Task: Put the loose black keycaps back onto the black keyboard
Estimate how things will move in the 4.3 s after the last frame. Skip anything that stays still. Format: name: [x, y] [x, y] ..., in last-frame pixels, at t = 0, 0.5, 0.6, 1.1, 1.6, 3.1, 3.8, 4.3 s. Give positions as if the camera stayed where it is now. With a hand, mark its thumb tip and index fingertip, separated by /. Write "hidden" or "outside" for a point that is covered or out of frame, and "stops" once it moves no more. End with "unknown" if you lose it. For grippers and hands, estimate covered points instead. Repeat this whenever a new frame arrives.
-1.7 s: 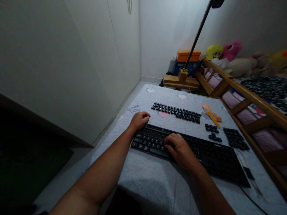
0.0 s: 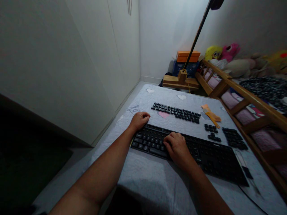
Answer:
right hand: [165, 142]/[164, 144] [165, 141]/[164, 143] [165, 141]/[164, 143] [165, 141]/[164, 142] [164, 141]/[163, 142] [166, 141]/[164, 143] [170, 140]/[167, 140] [181, 119]/[180, 119]

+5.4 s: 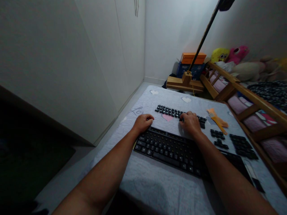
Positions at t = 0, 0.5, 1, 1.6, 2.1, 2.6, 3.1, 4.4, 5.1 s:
small black keycap: [181, 119] [182, 140] [178, 146] [174, 150] [174, 149] [173, 150] stops
right hand: [182, 121]/[181, 118] [182, 142]/[181, 140] [179, 148]/[176, 145] [175, 151]/[172, 149] [175, 150]/[171, 149] [175, 150]/[172, 150] [175, 151]/[173, 151] [174, 150]/[172, 150] [174, 148]/[172, 150]

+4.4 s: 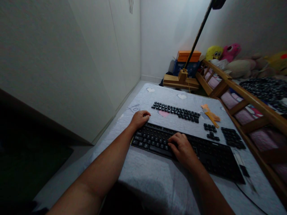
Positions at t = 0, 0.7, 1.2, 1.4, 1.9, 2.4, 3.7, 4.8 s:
small black keycap: [169, 143] [169, 145] hidden hidden hidden hidden [171, 149] [171, 149]
right hand: [170, 143]/[168, 144] [169, 142]/[168, 144] [168, 140]/[167, 143] [168, 140]/[167, 144] [168, 140]/[167, 143] [170, 142]/[169, 142] [187, 118]/[186, 117] [181, 117]/[180, 115]

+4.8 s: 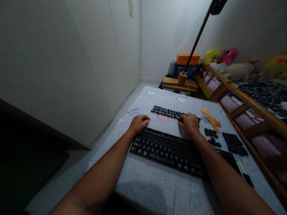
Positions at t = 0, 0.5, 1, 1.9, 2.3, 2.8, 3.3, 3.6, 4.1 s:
small black keycap: [180, 120] [188, 132] [178, 151] [175, 152] stops
right hand: [181, 121]/[180, 119] [187, 134]/[187, 132] [178, 153]/[176, 152] [176, 154]/[174, 155] [176, 153]/[173, 154] [176, 152]/[174, 154] [175, 152]/[173, 153] [174, 150]/[172, 152] [174, 149]/[172, 152]

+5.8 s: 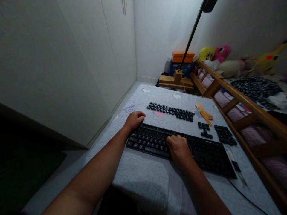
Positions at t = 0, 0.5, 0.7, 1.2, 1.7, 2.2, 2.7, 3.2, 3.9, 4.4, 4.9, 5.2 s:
small black keycap: [178, 116] [178, 116] [178, 116] [178, 116] [178, 116] [178, 116] [178, 116] [176, 144] stops
right hand: [169, 142]/[167, 146] [176, 138]/[174, 139] [183, 134]/[181, 136] [189, 120]/[187, 120] [182, 119]/[181, 117] [179, 117]/[178, 115] [179, 118]/[178, 117] [176, 146]/[174, 143] [174, 147]/[171, 145] [174, 147]/[171, 145] [174, 146]/[172, 148] [175, 146]/[172, 149]

